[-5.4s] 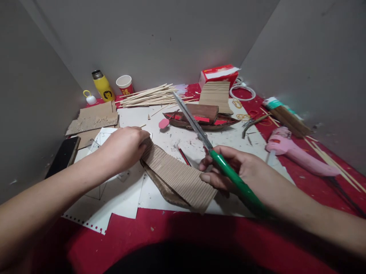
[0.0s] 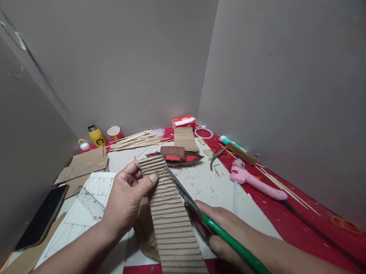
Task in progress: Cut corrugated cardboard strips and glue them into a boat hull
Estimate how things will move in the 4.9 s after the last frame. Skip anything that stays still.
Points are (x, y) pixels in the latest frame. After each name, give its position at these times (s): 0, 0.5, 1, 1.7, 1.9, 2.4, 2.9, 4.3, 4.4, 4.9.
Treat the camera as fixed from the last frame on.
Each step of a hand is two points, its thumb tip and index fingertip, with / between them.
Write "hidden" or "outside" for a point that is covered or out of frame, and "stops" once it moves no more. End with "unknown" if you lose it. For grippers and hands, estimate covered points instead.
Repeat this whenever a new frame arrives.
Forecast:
corrugated cardboard strip: (170, 215) (165, 218) (163, 219) (173, 229) (175, 230) (180, 234) (160, 230) (88, 151) (83, 151) (99, 150)
green and orange scissors: hidden hidden (199, 218) (204, 225) (206, 229) (208, 225) (210, 202) (195, 209) (195, 210) (194, 214)
left hand: (161, 173)/(158, 164) (158, 174)/(155, 167) (160, 177)/(155, 169) (173, 190)/(168, 173) (171, 188)/(169, 172) (170, 183)/(175, 180) (165, 171)/(169, 173) (133, 160)/(132, 166) (132, 162)/(132, 168) (142, 168)/(145, 174)

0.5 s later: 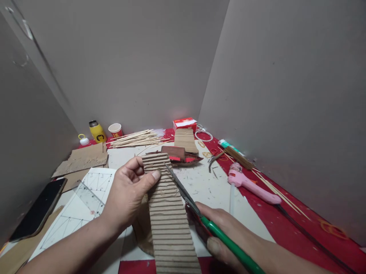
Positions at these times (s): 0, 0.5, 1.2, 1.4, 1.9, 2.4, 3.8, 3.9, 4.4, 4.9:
corrugated cardboard strip: (168, 213) (166, 214) (175, 223) (178, 224) (182, 228) (162, 224) (95, 143) (89, 142) (104, 143) (107, 144)
green and orange scissors: hidden (199, 215) (203, 222) (205, 225) (207, 223) (210, 200) (195, 207) (194, 208) (193, 211) (192, 214)
left hand: (162, 171)/(158, 163) (164, 173)/(159, 166) (177, 186)/(172, 170) (176, 184)/(173, 169) (174, 180)/(179, 177) (169, 168)/(172, 170) (139, 155)/(136, 161) (138, 157)/(137, 163) (147, 163)/(148, 170) (148, 164)/(148, 168)

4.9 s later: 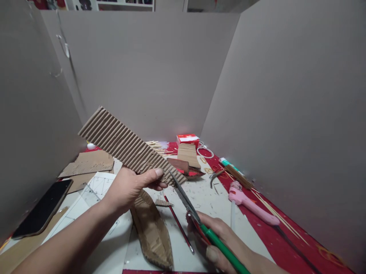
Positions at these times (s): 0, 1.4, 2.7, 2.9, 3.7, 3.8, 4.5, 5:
corrugated cardboard strip: (129, 149) (137, 159) (157, 174) (160, 176) (180, 236) (183, 244) (190, 204) (178, 219)
green and orange scissors: (199, 222) (200, 222) (215, 201) (217, 206) (226, 191) (226, 194) (248, 180) (226, 192)
left hand: (164, 170)/(162, 174) (169, 175)/(169, 177) (183, 186)/(180, 196) (180, 183)/(177, 188) (197, 235)/(209, 225) (202, 232)/(213, 228) (185, 211)/(187, 207) (188, 197)/(189, 192)
right hand: (204, 251)/(194, 240) (196, 239)/(198, 242) (202, 216)/(199, 215) (198, 220)/(197, 219) (206, 208)/(203, 209) (201, 214)/(203, 221) (216, 186)/(217, 200) (211, 202)/(205, 208)

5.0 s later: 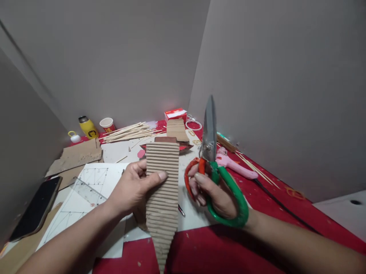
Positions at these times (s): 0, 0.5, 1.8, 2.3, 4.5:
corrugated cardboard strip: (162, 196) (144, 183) (149, 195) (147, 198) (150, 206)
green and orange scissors: (208, 161) (181, 185) (181, 190) (182, 193) (183, 194)
left hand: (170, 174)/(172, 169) (149, 158)/(148, 151) (156, 161)/(158, 163) (153, 158)/(151, 162) (158, 163)/(157, 164)
right hand: (195, 173)/(190, 179) (188, 209)/(169, 192) (188, 216)/(171, 201) (191, 217)/(174, 206) (188, 226)/(175, 205)

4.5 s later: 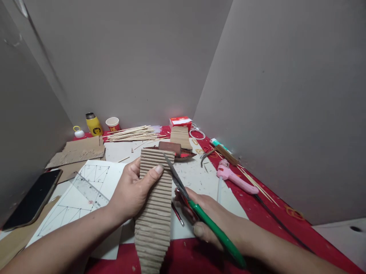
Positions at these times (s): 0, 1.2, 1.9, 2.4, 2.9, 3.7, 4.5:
corrugated cardboard strip: (156, 207) (161, 210) (145, 221) (149, 156) (114, 129) (126, 134) (125, 138)
green and orange scissors: (188, 199) (189, 199) (213, 171) (215, 176) (203, 186) (186, 200) (186, 200)
left hand: (167, 165)/(164, 166) (166, 166)/(172, 170) (178, 186)/(181, 198) (174, 170)/(171, 182) (138, 146)/(135, 154) (151, 154)/(147, 161) (156, 157)/(151, 164)
right hand: (192, 232)/(177, 210) (186, 216)/(186, 217) (198, 194)/(199, 212) (198, 195)/(191, 204) unknown

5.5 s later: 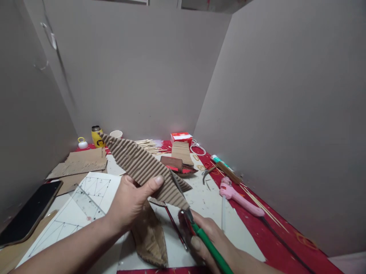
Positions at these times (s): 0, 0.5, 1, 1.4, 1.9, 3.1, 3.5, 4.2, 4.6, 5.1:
corrugated cardboard strip: (144, 169) (152, 175) (133, 151) (132, 149) (158, 180) (161, 210) (164, 214) (168, 217) (166, 222) (170, 227)
green and orange scissors: (191, 221) (194, 214) (190, 192) (190, 190) (229, 198) (202, 214) (197, 221) (200, 224) (198, 231) (195, 232)
left hand: (162, 176)/(160, 179) (166, 178)/(166, 176) (148, 160)/(145, 158) (148, 159)/(143, 159) (176, 191)/(171, 189) (167, 179)/(164, 174) (169, 180)/(166, 173) (172, 183)/(168, 180) (170, 175)/(166, 180) (169, 179)/(163, 189)
right hand: (187, 238)/(186, 236) (187, 226)/(193, 233) (198, 202)/(203, 203) (195, 199)/(199, 200) (195, 208)/(200, 204) (203, 241)/(190, 224) (194, 244)/(185, 229) (195, 244)/(181, 227) (197, 255)/(192, 249) (194, 251)/(176, 245)

